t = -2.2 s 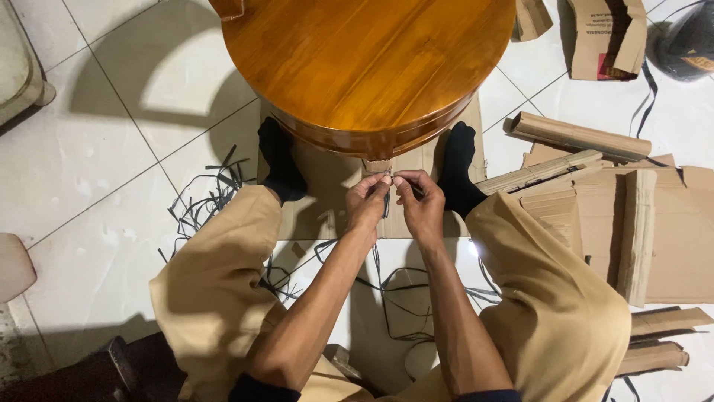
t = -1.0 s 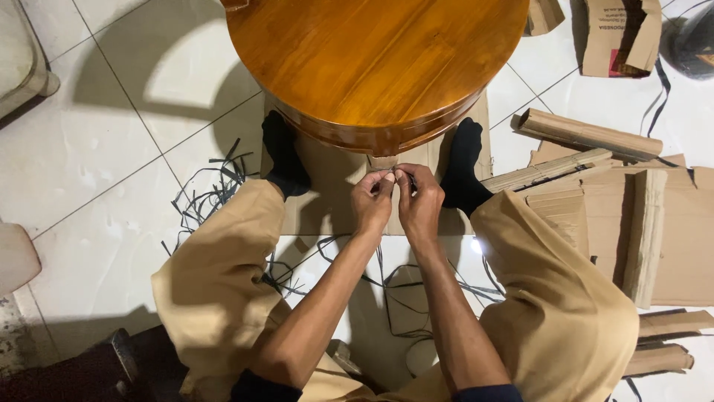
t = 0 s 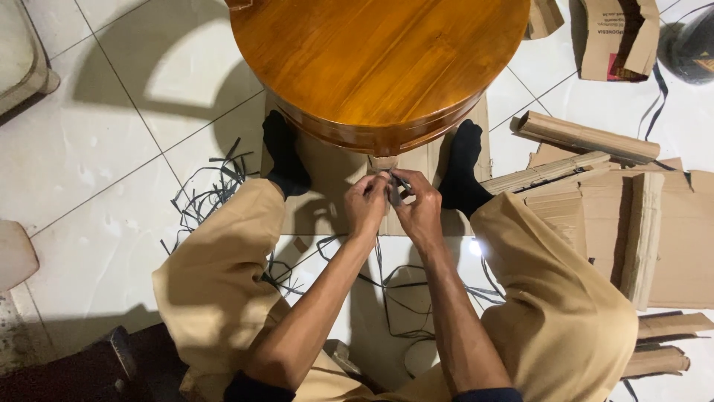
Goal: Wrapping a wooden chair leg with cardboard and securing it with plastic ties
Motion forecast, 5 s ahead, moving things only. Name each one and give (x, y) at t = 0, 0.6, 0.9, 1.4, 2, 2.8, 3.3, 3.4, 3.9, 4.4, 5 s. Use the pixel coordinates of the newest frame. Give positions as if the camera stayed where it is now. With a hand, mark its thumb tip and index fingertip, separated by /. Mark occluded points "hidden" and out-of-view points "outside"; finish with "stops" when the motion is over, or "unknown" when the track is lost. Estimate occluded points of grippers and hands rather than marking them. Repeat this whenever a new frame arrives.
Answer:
left hand: (391, 178)/(390, 179) (392, 183)/(390, 173) (392, 180)/(389, 176) (387, 178)/(384, 179) (316, 229)/(308, 222) (212, 231)/(217, 235) (255, 255)/(256, 264) (250, 252)/(245, 250) (228, 238)/(226, 238) (186, 204)/(182, 209) (380, 238)/(377, 241)
right hand: (391, 184)/(391, 173) (400, 173)/(393, 175) (397, 172)/(391, 176) (411, 159)/(404, 165) (455, 160)/(460, 160) (537, 178)/(546, 176) (436, 277)/(426, 257) (427, 297)/(418, 274) (431, 302)/(424, 281) (403, 289)/(396, 280) (410, 253)/(408, 274)

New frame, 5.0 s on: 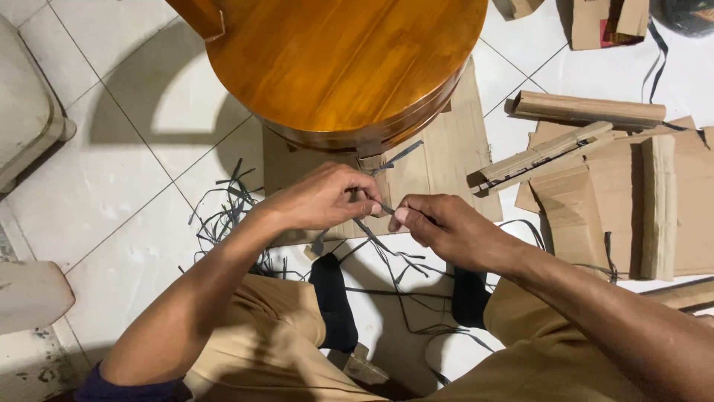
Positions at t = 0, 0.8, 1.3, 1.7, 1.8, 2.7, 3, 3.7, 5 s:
black plastic tie: (387, 210) (470, 156) (474, 154) (420, 183) (413, 193) (443, 167) (437, 174) (468, 176) (400, 204)
short black plastic strip: (367, 232) (300, 214) (283, 195) (345, 186) (366, 200) (430, 183) (422, 181) (265, 197) (281, 212)
left hand: (374, 208)/(373, 212) (294, 197)/(286, 199) (283, 175)/(271, 177) (321, 192)/(321, 188) (351, 200)/(351, 196) (390, 183)/(385, 183) (371, 177)/(366, 179) (244, 191)/(237, 193) (393, 195)/(379, 208)
right hand: (400, 215)/(403, 237) (505, 174)/(502, 178) (509, 179)/(501, 176) (456, 198)/(450, 200) (439, 203)/(437, 204) (471, 183)/(472, 196) (467, 185)/(472, 196) (488, 186)/(488, 192) (401, 174)/(392, 178)

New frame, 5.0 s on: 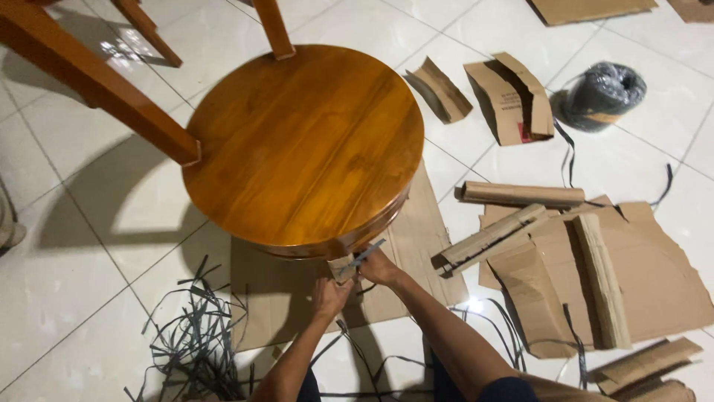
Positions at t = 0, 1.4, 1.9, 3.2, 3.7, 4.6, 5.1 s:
black plastic tie: (359, 290) (329, 278) (335, 280) (342, 288) (337, 285) (334, 281) (341, 288)
left hand: (351, 281)/(339, 294) (318, 270)/(321, 274) (324, 286)/(324, 279) (338, 300)/(338, 296) (339, 305)/(341, 299) (323, 294)/(330, 272) (338, 287)/(335, 293)
right hand: (358, 263)/(350, 266) (354, 281)/(352, 278) (351, 275)/(351, 275) (340, 286)/(335, 283) (332, 275)/(335, 271) (342, 299)/(335, 292) (351, 292)/(347, 292)

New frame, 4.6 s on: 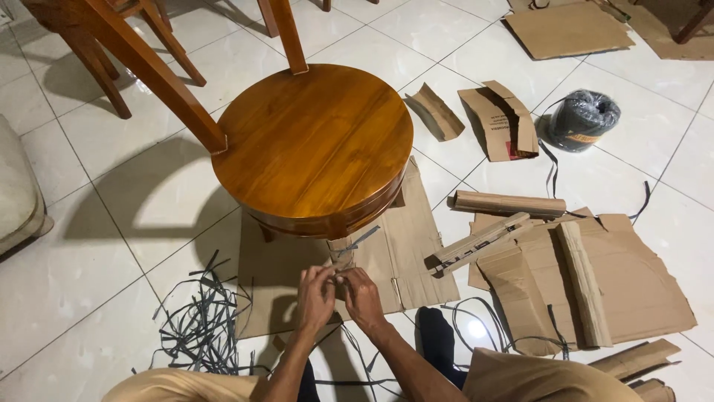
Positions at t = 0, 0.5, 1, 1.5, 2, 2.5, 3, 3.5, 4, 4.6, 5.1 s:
black plastic tie: (339, 271) (345, 281) (347, 279) (346, 267) (342, 261) (348, 259) (345, 261) (350, 262) (352, 267) (354, 260) (358, 261)
left hand: (329, 285)/(336, 265) (342, 281)/(340, 287) (342, 273)/(346, 275) (312, 270)/(313, 267) (305, 265)/(313, 271) (346, 267)/(342, 266) (343, 267)/(343, 272) (343, 255)/(340, 258) (344, 256)/(343, 259) (346, 258)/(343, 260) (354, 261)/(346, 259)
right hand: (345, 287)/(339, 279) (354, 283)/(350, 282) (349, 285)/(345, 277) (368, 252)/(364, 254) (363, 245)/(358, 242) (367, 244)/(361, 247) (371, 242)/(365, 248) (359, 254)/(357, 243) (352, 255)/(354, 256) (357, 263)/(351, 267) (357, 267)/(354, 271)

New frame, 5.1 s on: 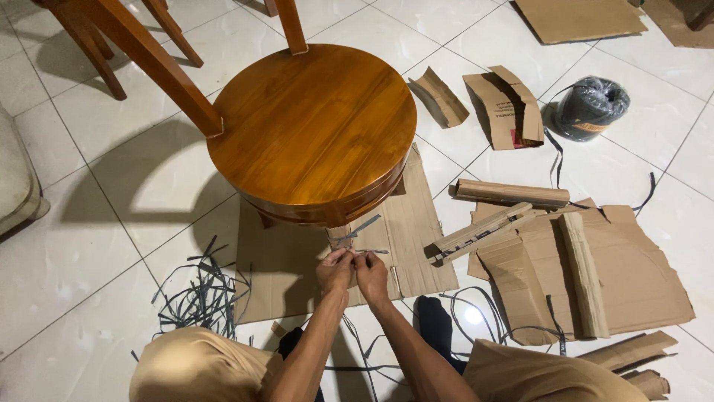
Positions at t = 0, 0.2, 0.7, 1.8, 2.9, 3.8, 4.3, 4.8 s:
black plastic tie: (359, 252) (358, 253) (351, 244) (346, 247) (351, 244) (360, 250) stops
left hand: (355, 252)/(347, 250) (355, 250)/(348, 249) (350, 249)/(346, 247) (348, 251)/(345, 252) (343, 255)/(330, 259) unknown
right hand: (358, 258)/(354, 263) (357, 259)/(354, 257) (354, 246)/(352, 243) (351, 258)/(344, 250) (370, 238)/(363, 243) (402, 263)/(401, 259) (401, 282)/(401, 275) (358, 311)/(364, 292)

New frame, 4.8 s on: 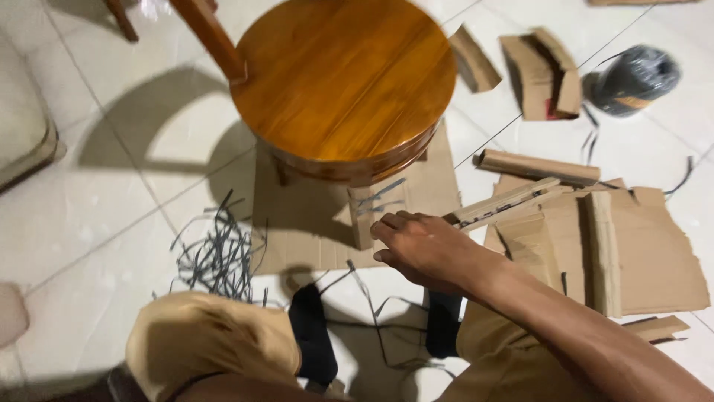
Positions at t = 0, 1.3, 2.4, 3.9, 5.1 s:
black plastic tie: hidden (239, 230) (383, 208) hidden (354, 228)
left hand: outside (236, 234)/(237, 229) (366, 207)/(367, 209) (332, 211)/(327, 217) (355, 223)/(351, 224)
right hand: (380, 257)/(386, 240) (388, 267)/(396, 252) (394, 211)/(400, 219) (407, 186)/(409, 189) (365, 225)/(361, 229)

